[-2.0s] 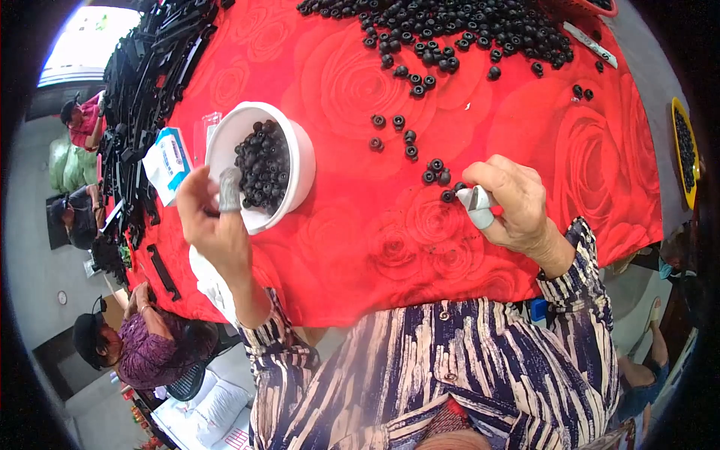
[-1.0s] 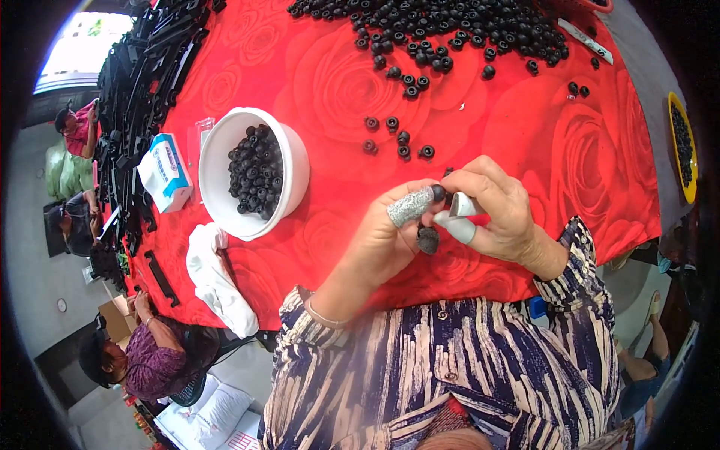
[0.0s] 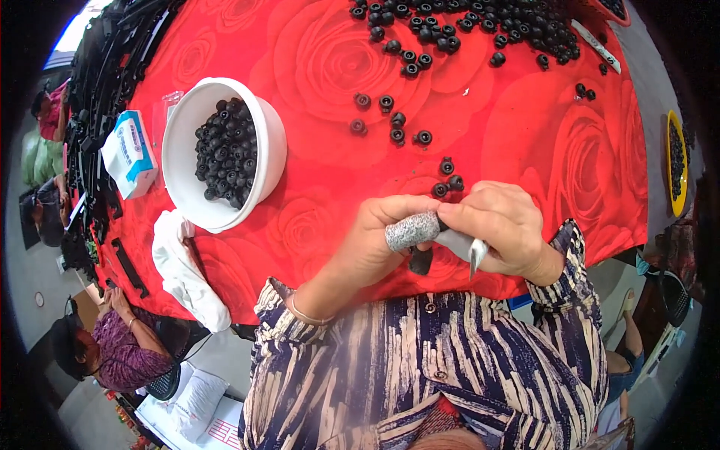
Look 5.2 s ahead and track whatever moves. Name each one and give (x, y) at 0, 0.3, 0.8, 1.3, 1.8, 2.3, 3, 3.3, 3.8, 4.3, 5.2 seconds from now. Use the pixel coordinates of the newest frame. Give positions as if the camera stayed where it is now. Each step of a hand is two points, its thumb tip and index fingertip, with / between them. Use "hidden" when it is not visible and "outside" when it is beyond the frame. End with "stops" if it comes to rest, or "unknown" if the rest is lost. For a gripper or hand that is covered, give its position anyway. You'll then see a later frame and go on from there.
small trimming knife with taped handle: (476, 254) (484, 266) (448, 188) (444, 191) (442, 193) (440, 193) (441, 196) (440, 197) (450, 214) (460, 249) (440, 188)
black plastic ball knob: (440, 222) (444, 224) (431, 207) (432, 206) (430, 205) (429, 205) (428, 207) (428, 207) (426, 202) (433, 210) (428, 200)
left hand: (424, 225)/(440, 210) (432, 227)/(448, 210) (421, 212)/(433, 199) (416, 206)/(430, 193) (412, 208)/(429, 193) (414, 206)/(428, 193) (412, 204)/(427, 193) (412, 202)/(428, 192) (411, 199)/(430, 197) (423, 205)/(442, 201) (411, 200)/(428, 191)
right hand: (443, 236)/(444, 210) (450, 241)/(451, 217) (454, 206)/(446, 178) (452, 203)/(440, 182) (452, 206)/(440, 187) (449, 206)/(440, 184) (447, 208)/(440, 187) (445, 210)/(438, 187) (438, 227)/(436, 185) (451, 229)/(442, 200) (448, 206)/(441, 176)

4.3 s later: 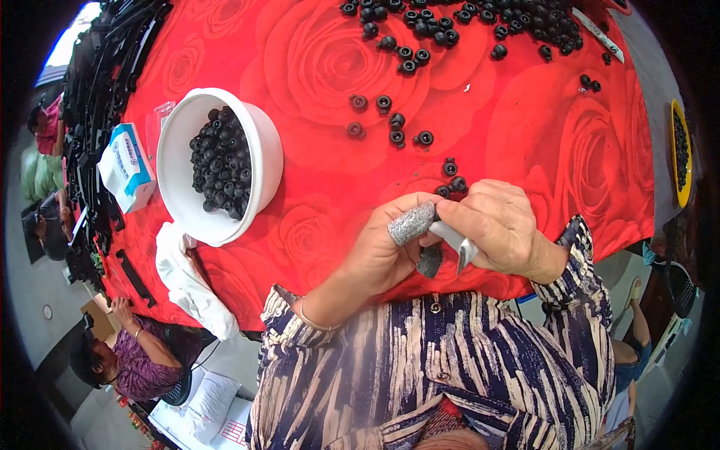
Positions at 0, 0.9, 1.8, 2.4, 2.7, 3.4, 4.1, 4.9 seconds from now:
small trimming knife with taped handle: (465, 253) (442, 190) (466, 207) (457, 265) (455, 272) (482, 161) (460, 214) (470, 228)
black plastic ball knob: (435, 214) (431, 204) (425, 198) (433, 219) (410, 233) hidden hidden hidden
black plastic ball knob: (443, 192) (443, 192) (443, 192) (443, 192) (443, 192) (444, 186) (437, 182) (450, 229)
left hand: (426, 209)/(445, 203) (412, 204)/(430, 193) (412, 199)/(428, 196) (423, 210)/(438, 209) (391, 240)/(399, 227) (440, 199)/(438, 183) (422, 179)/(439, 173) (434, 225)/(445, 212)
right hand: (454, 232)/(445, 204) (451, 209)/(442, 178) (452, 222)/(451, 184) (457, 238)/(443, 213) (441, 248)/(441, 238) (470, 146)/(477, 139) (444, 211)/(449, 189) (443, 242)/(441, 217)

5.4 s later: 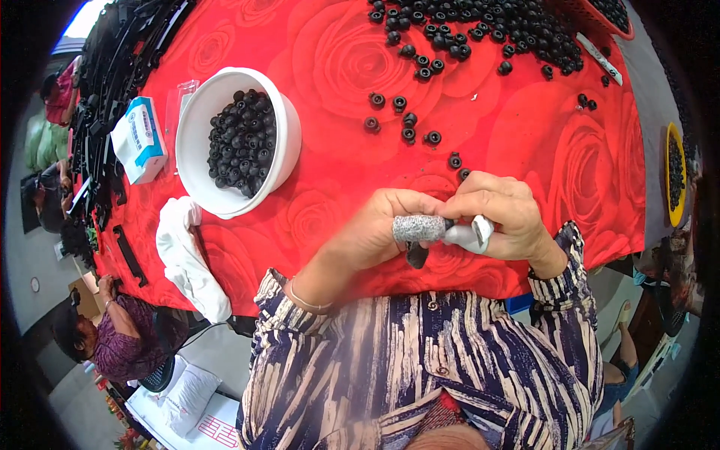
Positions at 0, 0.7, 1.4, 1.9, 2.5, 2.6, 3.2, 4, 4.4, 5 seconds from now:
small trimming knife with taped handle: (480, 229) (489, 250) (458, 191) (453, 189) (450, 195) (450, 196) (450, 197) (449, 188) (450, 192) (448, 234)
black plastic ball knob: (448, 224) (445, 211) (437, 200) (438, 200) (438, 205) (437, 205) (439, 206) (438, 198) (439, 199) (427, 187)
left hand: (434, 221)/(448, 211) (435, 224)/(448, 205) (429, 214)/(440, 196) (429, 211)/(438, 191) (423, 209)/(436, 191) (422, 210)/(437, 192) (421, 208)/(440, 196) (421, 202)/(434, 186) (422, 202)/(439, 187) (412, 190)/(432, 185)
right hand: (451, 236)/(445, 207) (452, 228)/(455, 208) (462, 208)/(453, 181) (460, 208)/(454, 181) (459, 212)/(451, 187) (458, 214)/(451, 189) (457, 212)/(452, 190) (456, 200)/(451, 180) (459, 208)/(453, 184) (451, 244)/(447, 221)

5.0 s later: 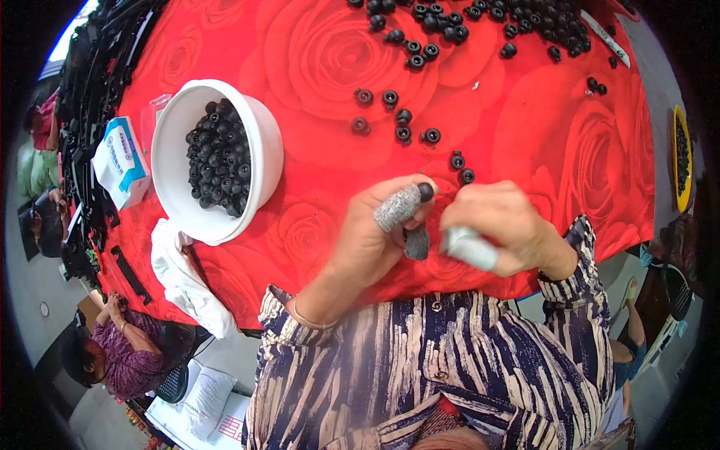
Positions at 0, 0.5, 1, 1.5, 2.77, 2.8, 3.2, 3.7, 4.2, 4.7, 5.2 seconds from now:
small trimming knife with taped handle: (451, 240) (465, 246) (473, 252) (487, 206) (453, 190) (452, 190) (449, 190) (449, 190) (457, 180) (474, 219) (468, 251)
black plastic ball knob: (425, 192) (442, 209) (442, 203) (446, 203) (440, 208) (439, 208) (438, 205) (438, 204) (433, 201) (441, 209) (443, 207)
left hand: (409, 195)/(431, 185) (429, 205)/(447, 201) (429, 204)/(443, 188) (442, 225)/(441, 194) (417, 209)/(436, 187) (418, 210)/(436, 186) (414, 204)/(437, 188) (418, 208)/(434, 185) (414, 203)/(435, 189) (421, 213)/(437, 189) (429, 207)/(443, 188)
right hand: (454, 249)/(449, 226) (454, 225)/(449, 195) (463, 224)/(458, 205) (447, 221)/(452, 195) (462, 207)/(451, 181) (463, 204)/(451, 179) (459, 207)/(448, 183) (459, 205)/(449, 180) (461, 193)/(455, 167) (459, 225)/(450, 190) (469, 229)/(455, 202)

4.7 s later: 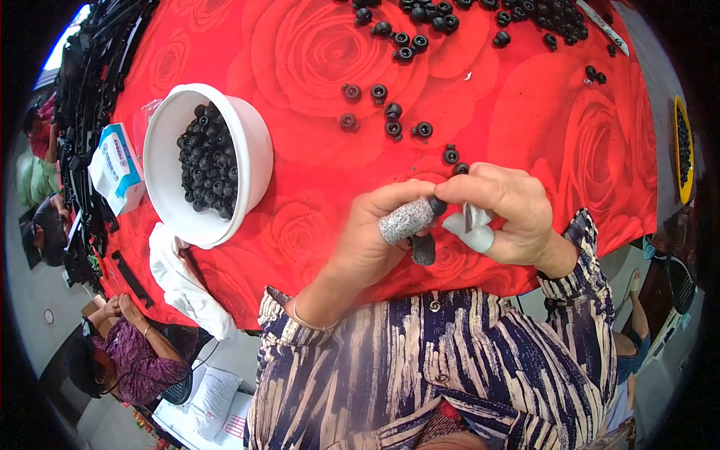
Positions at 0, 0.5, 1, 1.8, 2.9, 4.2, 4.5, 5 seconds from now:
small trimming knife with taped handle: (471, 216) (466, 248) (483, 249) (471, 199) (475, 236) (487, 246) (455, 185) (451, 186)
black plastic ball knob: (460, 170) (460, 170) (460, 170) (458, 183) (445, 218) (442, 207) (435, 201) (435, 200)
left hand: (416, 210)/(433, 185) (425, 204)/(440, 184) (431, 204)/(444, 191) (340, 199)/(319, 165) (426, 217)/(439, 203) (433, 219)/(443, 198) (430, 212)/(438, 190) (424, 213)/(432, 187)
right hand: (456, 222)/(446, 187) (468, 226)/(451, 199) (465, 217)/(469, 200) (452, 193)/(470, 173) (447, 227)/(442, 202) (459, 231)/(460, 207) (462, 203)/(456, 172) (462, 198)/(451, 170)

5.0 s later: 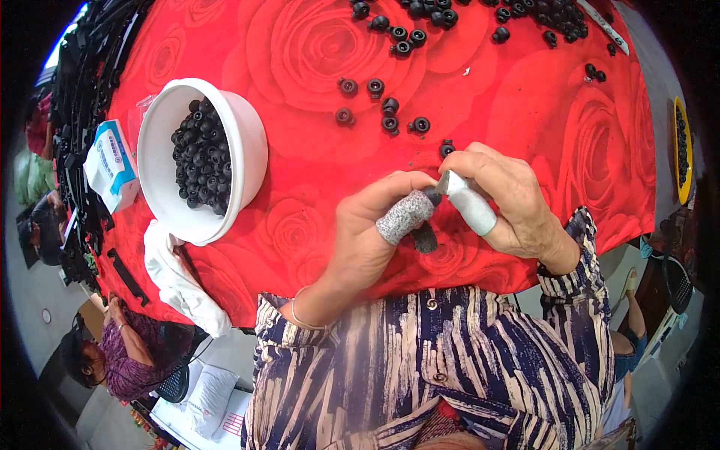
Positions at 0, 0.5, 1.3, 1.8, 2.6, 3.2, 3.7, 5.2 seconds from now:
small trimming knife with taped handle: (448, 182) (447, 185) (471, 192) (464, 244) (480, 188) (475, 237) (483, 264) (443, 191)
black plastic ball knob: (432, 197) (432, 199) (430, 195) (434, 195) (437, 194) (442, 211) (444, 210) (429, 198)
left hand: (420, 210)/(429, 183) (418, 204)/(432, 181) (411, 198)/(432, 184) (421, 199)/(438, 183) (438, 217)/(434, 190) (426, 219)/(445, 201) (426, 219)/(441, 194) (411, 196)/(431, 181)
right hand: (459, 195)/(448, 166) (455, 200)/(448, 173) (454, 209)/(449, 173) (456, 215)/(447, 190) (442, 205)/(445, 186) (449, 235)/(439, 204) (471, 234)/(459, 211) (454, 199)/(447, 180)

